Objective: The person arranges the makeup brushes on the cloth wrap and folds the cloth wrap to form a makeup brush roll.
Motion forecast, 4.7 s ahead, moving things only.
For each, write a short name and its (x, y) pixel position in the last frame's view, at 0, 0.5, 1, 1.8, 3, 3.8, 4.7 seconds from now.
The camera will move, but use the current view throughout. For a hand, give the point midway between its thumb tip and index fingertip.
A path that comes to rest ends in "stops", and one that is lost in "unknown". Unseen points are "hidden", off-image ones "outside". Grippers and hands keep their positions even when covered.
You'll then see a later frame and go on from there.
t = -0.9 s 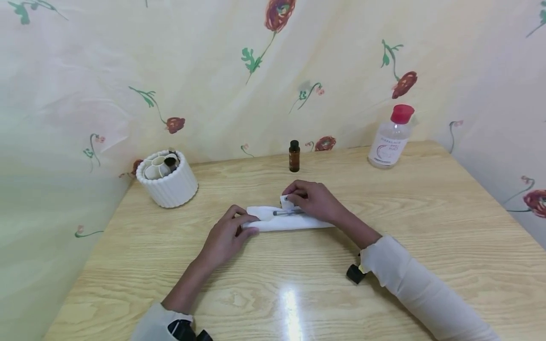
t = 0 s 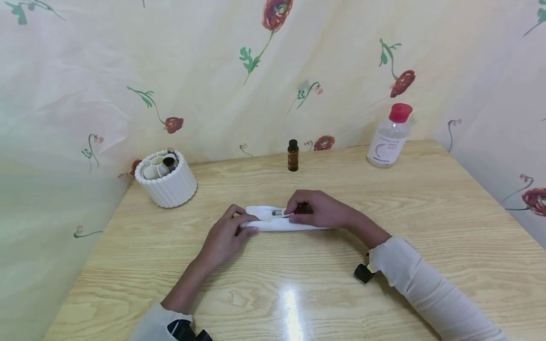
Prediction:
white cloth makeup brush wrap: (287, 221) (286, 220) (287, 222) (291, 222) (290, 228) (290, 230) (288, 232)
left hand: (266, 227) (266, 226) (267, 227) (269, 213) (265, 222) (263, 222) (261, 230)
right hand: (298, 218) (299, 222) (301, 217) (325, 207) (326, 214) (333, 229) (336, 234)

